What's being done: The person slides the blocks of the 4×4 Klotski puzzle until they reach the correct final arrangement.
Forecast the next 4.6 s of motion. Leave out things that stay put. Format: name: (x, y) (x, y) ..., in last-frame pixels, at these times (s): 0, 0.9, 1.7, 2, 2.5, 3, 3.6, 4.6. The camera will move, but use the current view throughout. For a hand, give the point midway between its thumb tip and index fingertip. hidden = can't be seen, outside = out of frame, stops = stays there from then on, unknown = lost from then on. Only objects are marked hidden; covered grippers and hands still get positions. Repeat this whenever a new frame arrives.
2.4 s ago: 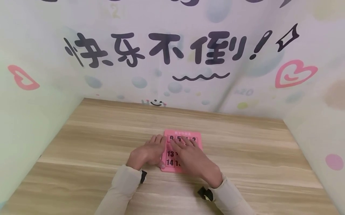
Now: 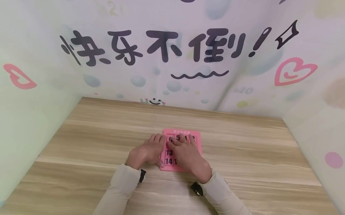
pink number 5 tile: (178, 138) (178, 138) (178, 138) (178, 138) (178, 138) (177, 138) (174, 138) (171, 137)
right hand: (170, 146) (169, 152) (170, 153) (174, 147) (178, 144) (177, 144) (173, 144) (175, 139)

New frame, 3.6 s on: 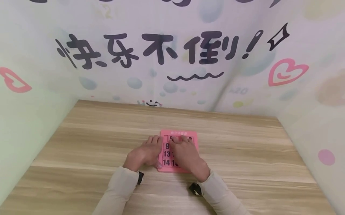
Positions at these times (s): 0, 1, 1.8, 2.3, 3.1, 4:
right hand: (170, 145) (172, 140) (179, 146) (180, 147) (178, 147) (173, 145)

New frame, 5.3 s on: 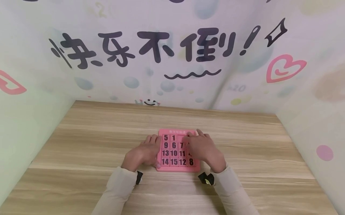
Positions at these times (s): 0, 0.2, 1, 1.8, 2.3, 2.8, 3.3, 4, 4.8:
pink number 2 tile: hidden (189, 137) (189, 138) (186, 138) (184, 138) stops
right hand: (185, 141) (186, 142) (188, 144) (185, 143) (183, 143) (180, 144) (180, 141) (190, 151) (189, 153)

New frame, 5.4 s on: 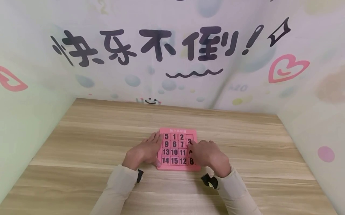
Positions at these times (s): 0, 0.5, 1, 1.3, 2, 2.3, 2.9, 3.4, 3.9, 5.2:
pink number 4 tile: (191, 152) (191, 152) (191, 152) (191, 152) (191, 152) (191, 153) (191, 152) (191, 150) (191, 148) (191, 144)
right hand: (189, 152) (189, 150) (189, 151) (189, 149) (189, 148) (191, 155) (191, 160) (190, 157) (190, 155) (190, 152)

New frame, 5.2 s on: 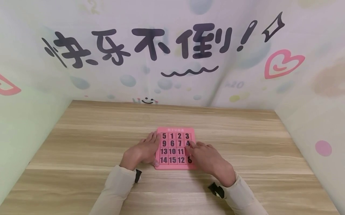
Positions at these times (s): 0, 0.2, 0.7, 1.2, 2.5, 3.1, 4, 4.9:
pink number 8 tile: (190, 160) (190, 160) (190, 160) (190, 158) (189, 151) stops
right hand: (187, 151) (187, 151) (190, 161) (190, 169) (190, 160) (184, 169) (182, 170) (188, 169)

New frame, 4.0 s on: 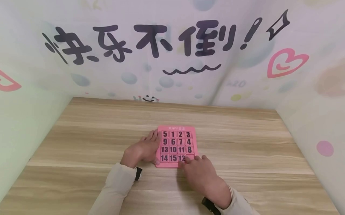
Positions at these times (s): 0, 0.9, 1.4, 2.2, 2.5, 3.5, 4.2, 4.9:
pink number 12 tile: (182, 158) (188, 158) (190, 159) hidden hidden hidden hidden (190, 158)
pink number 15 tile: (173, 158) (173, 158) (173, 158) (173, 159) (176, 159) (181, 159) hidden hidden
right hand: (183, 168) (189, 167) (192, 167) (173, 165) (177, 165) (182, 165) (177, 163) (162, 163)

